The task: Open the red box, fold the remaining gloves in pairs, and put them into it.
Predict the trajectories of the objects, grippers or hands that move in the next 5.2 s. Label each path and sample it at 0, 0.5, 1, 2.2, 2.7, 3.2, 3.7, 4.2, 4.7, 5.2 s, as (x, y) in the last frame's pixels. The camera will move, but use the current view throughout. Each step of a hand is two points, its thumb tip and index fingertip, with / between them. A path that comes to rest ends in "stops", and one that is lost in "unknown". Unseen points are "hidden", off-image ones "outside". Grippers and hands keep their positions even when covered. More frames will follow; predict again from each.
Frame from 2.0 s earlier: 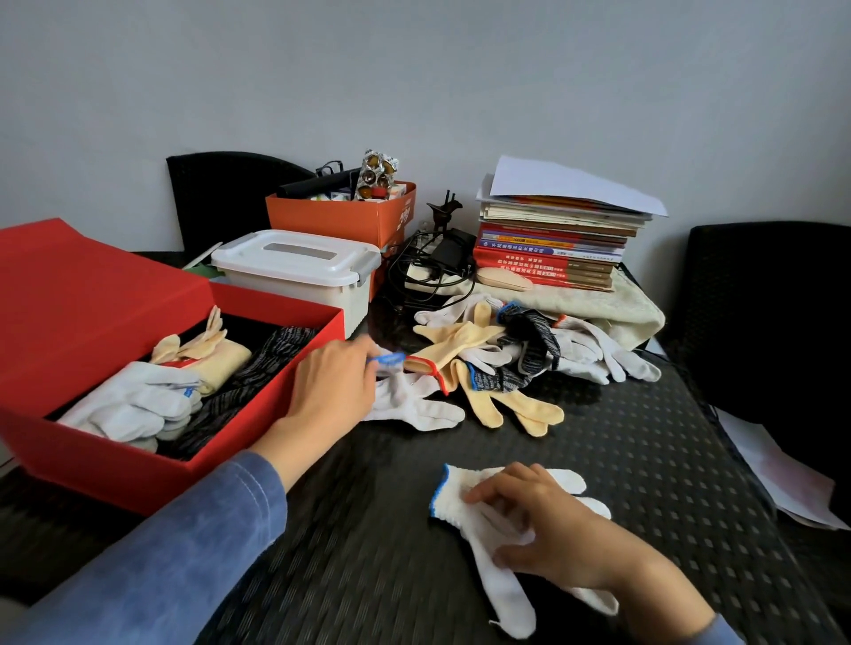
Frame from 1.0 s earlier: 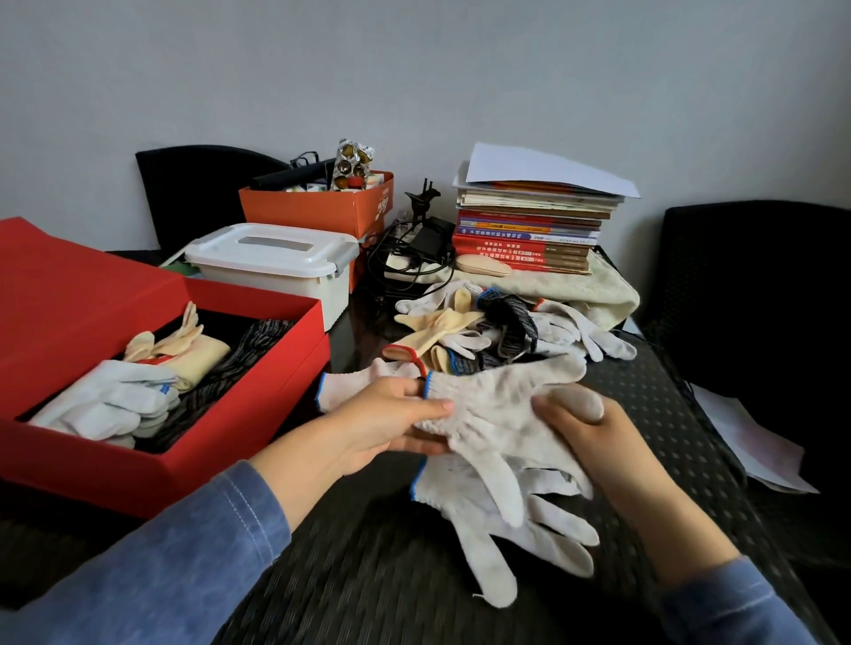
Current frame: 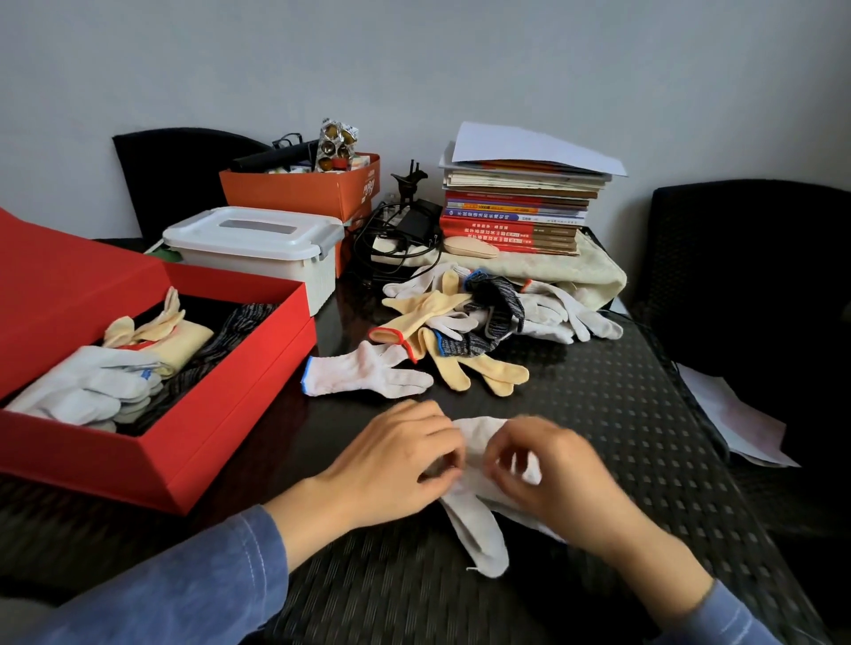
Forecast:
white glove with blue cuff: (481, 489) (458, 468) (448, 467) (431, 464) (402, 436) (203, 323) (92, 353) (100, 362) (80, 364) (80, 364)
white glove with blue cuff: (481, 455) (461, 448) (454, 446) (432, 450) (405, 438) (211, 332) (98, 361) (104, 368) (84, 373) (84, 373)
white glove with blue cuff: (364, 371) (364, 371) (364, 371) (364, 371) (364, 371) (364, 371) (364, 371) (364, 371) (364, 371) (372, 387)
left hand: (456, 472)/(452, 464) (441, 514)/(426, 485) (447, 521)/(428, 491) (410, 444)/(394, 422) (403, 455)/(389, 416) (185, 315)/(179, 292) (65, 343)/(42, 338) (53, 386)/(79, 354) (221, 309)/(230, 321) (364, 411)/(370, 374)
right hand: (480, 484)/(485, 469) (471, 522)/(478, 490) (474, 464)/(475, 473) (450, 456)/(440, 439) (423, 428)/(416, 406) (197, 278)/(209, 270) (84, 344)/(102, 314) (95, 364)/(106, 343) (370, 307)/(354, 306) (373, 423)/(377, 402)

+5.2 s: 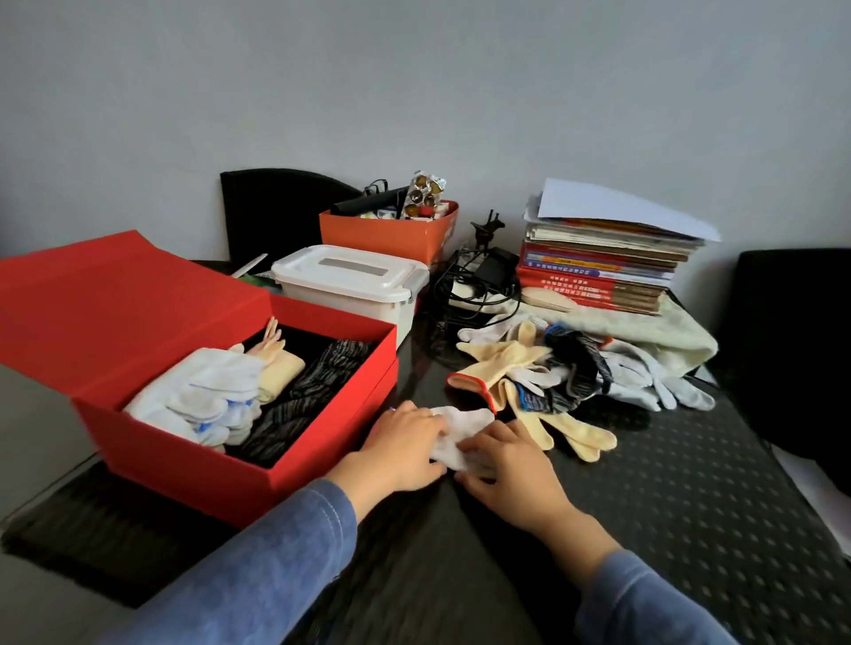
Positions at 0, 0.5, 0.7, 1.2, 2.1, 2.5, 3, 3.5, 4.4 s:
white glove with blue cuff: (455, 436) (511, 498) (461, 484) stops
white glove with red cuff: (535, 378) (535, 378) (532, 378) (530, 386) (559, 388) (605, 449) (631, 537) (595, 518) (587, 537)
yellow glove with red cuff: (500, 363) (500, 363) (501, 355) (459, 355) stops
left hand: (449, 461)/(454, 422) (529, 466)/(497, 472) (507, 398)/(515, 384) (443, 366)/(429, 347) (547, 446)/(517, 362) (505, 423)/(531, 425) (553, 488)/(520, 478) (554, 493)/(550, 490) (531, 345)/(526, 333)
right hand: (459, 475)/(460, 453) (553, 385)/(552, 398) (526, 371)/(533, 361) (557, 419)/(569, 415) (597, 340)/(577, 360) (612, 379)/(596, 407) (672, 484)/(665, 498) (641, 480)/(648, 471) (542, 466)/(548, 466)

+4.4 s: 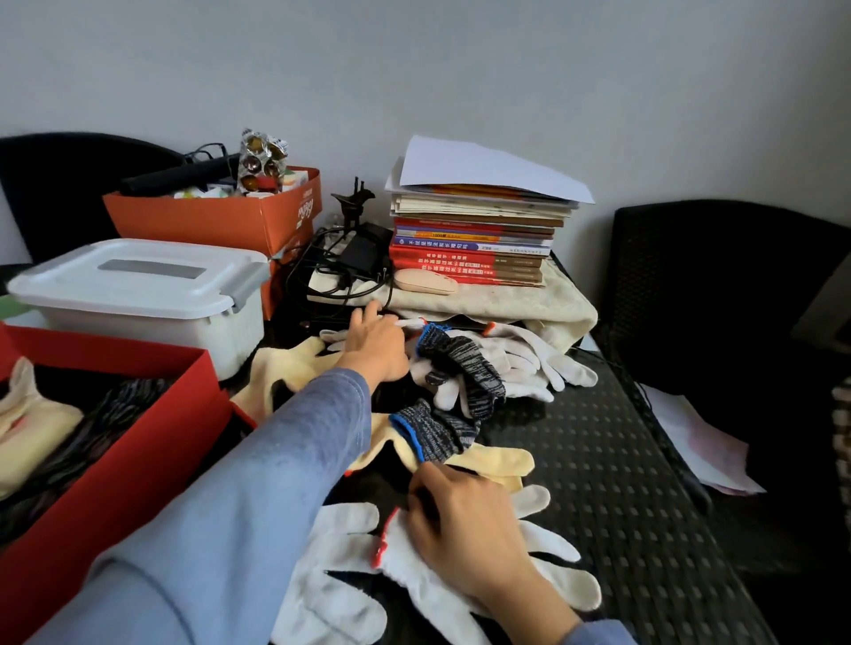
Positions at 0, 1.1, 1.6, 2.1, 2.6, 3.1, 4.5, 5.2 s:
white glove with red cuff: (452, 565) (452, 565) (452, 565) (452, 565) (484, 569) (487, 546) (444, 620) (195, 448)
white glove with red cuff: (388, 332) (466, 496) (489, 559) (475, 562) (486, 569) (493, 552) (444, 625) (173, 476)
left hand: (405, 342)/(401, 327) (431, 494)/(430, 498) (436, 528)/(414, 565) (421, 540)/(372, 579) (441, 585)/(427, 552) outside/(443, 600) outside/(425, 641) (131, 439)/(144, 412)
right hand: (409, 510)/(417, 506) (520, 496)/(495, 493) (540, 531)/(542, 542) (523, 532)/(532, 526) (533, 539)/(542, 507) outside/(480, 638) (463, 616)/(466, 581) (169, 416)/(169, 401)

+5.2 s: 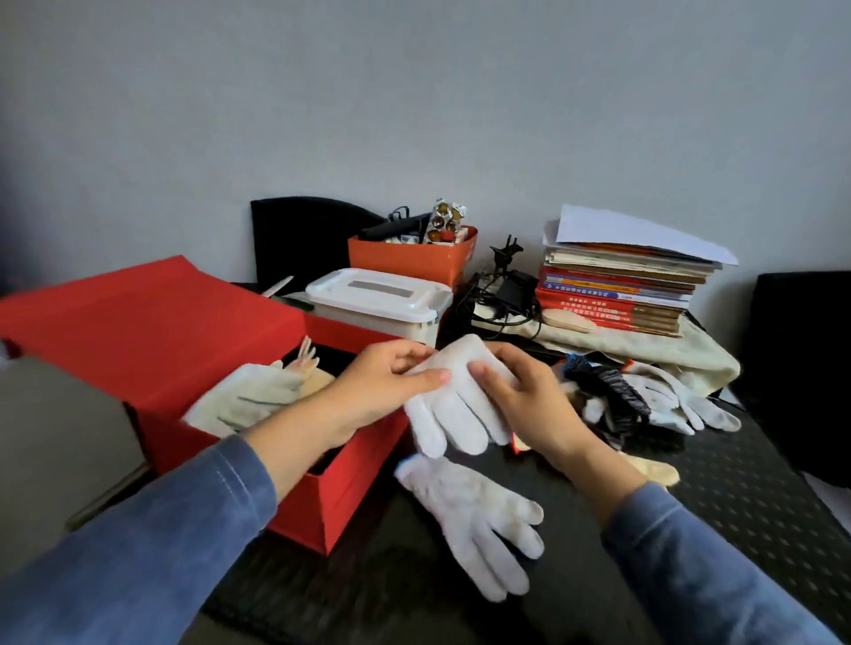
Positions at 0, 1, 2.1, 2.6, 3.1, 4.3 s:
white glove with red cuff: (456, 388) (305, 374) (305, 360) stops
white glove with red cuff: (456, 396) (306, 378) (307, 366) stops
dark striped glove with blue cuff: (612, 392) (612, 392) (612, 392) (633, 378) (630, 587) (750, 644)
dark striped glove with blue cuff: (614, 432) (614, 432) (614, 432) (595, 428) (592, 408) (653, 511)
left hand: (437, 371)/(440, 358) (283, 353)/(286, 352) (572, 474)/(583, 448) (572, 433)/(587, 421) (594, 389)/(587, 369) (614, 443)/(623, 434)
right hand: (459, 361)/(454, 354) (308, 338)/(320, 352) (616, 398)/(630, 350) (695, 355)/(677, 365) (654, 511)/(655, 534) (845, 523)/(711, 481)

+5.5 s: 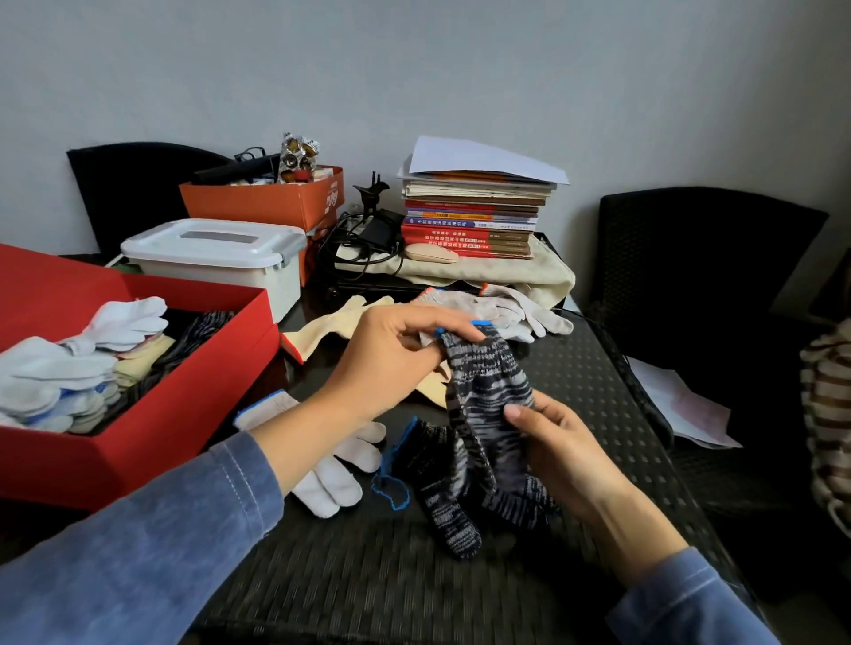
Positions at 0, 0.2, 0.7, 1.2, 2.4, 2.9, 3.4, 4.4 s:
dark striped glove with blue cuff: (449, 481) (449, 481) (449, 481) (462, 491) (448, 457) (465, 461) (456, 467) (232, 349)
dark striped glove with blue cuff: (489, 412) (499, 437) (472, 462) (465, 479) (459, 434) (470, 447) (460, 456) (259, 362)
left hand: (434, 351)/(479, 343) (405, 392)/(447, 389) (392, 443)/(424, 446) (422, 459)/(446, 460) (437, 500)/(455, 464) (474, 471)/(469, 421) (446, 497)/(459, 459) (238, 336)/(233, 330)
right hand: (503, 421)/(484, 411) (523, 393)/(532, 393) (480, 426)/(489, 416) (465, 444)/(470, 438) (470, 454)/(466, 439) (468, 481)/(476, 484) (465, 456)/(486, 397) (256, 313)/(255, 308)

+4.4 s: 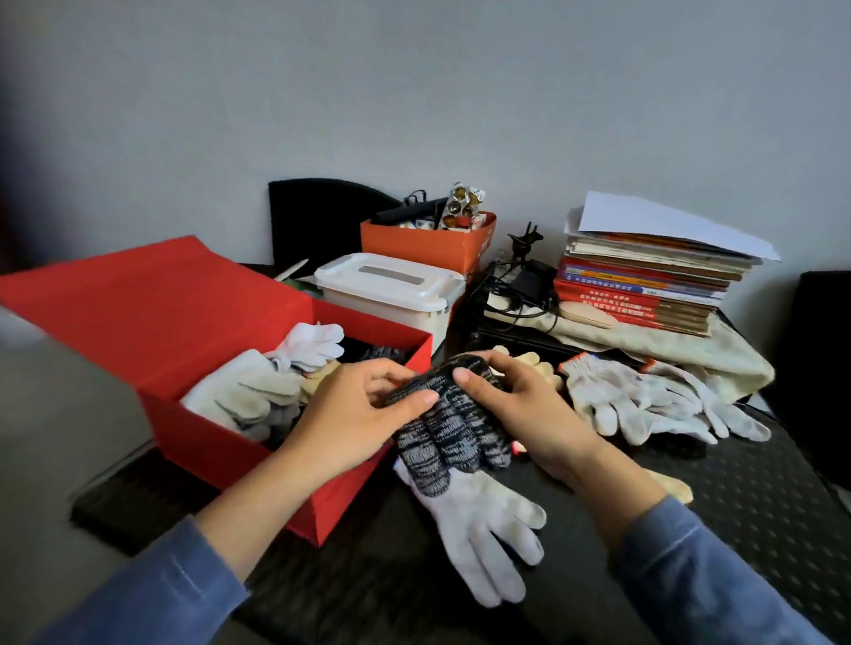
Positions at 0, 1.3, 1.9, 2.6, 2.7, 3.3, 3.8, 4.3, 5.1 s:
white glove with blue cuff: (476, 519) (476, 519) (476, 519) (476, 519) (476, 519) (476, 519) (476, 519) (476, 519) (505, 540)
dark striped glove with blue cuff: (445, 419) hidden (334, 406) stops
dark striped glove with blue cuff: (448, 426) hidden (335, 412) stops
white glove with orange cuff: (605, 391) (605, 391) (605, 391) (598, 385) (595, 388) (603, 506) (632, 539) (648, 541) (648, 541)
white glove with blue cuff: (661, 396) (661, 396) (661, 396) (661, 396) (661, 396) (661, 396) (661, 396) (611, 389) (647, 387)
left hand: (441, 399)/(426, 386) (419, 385)/(388, 397) (533, 505)/(501, 482) (527, 461)/(526, 460) (519, 460)/(518, 461) (501, 465)/(505, 473) (590, 473)/(565, 468) (475, 448)/(492, 428) (517, 512)/(507, 499)
right hand: (454, 376)/(448, 367) (458, 376)/(446, 374) (562, 404)/(597, 386) (579, 416)/(588, 398) (589, 412)/(591, 403) (611, 517)/(614, 522) (614, 389)/(620, 365) (625, 388)/(620, 389) (659, 319)/(654, 313)

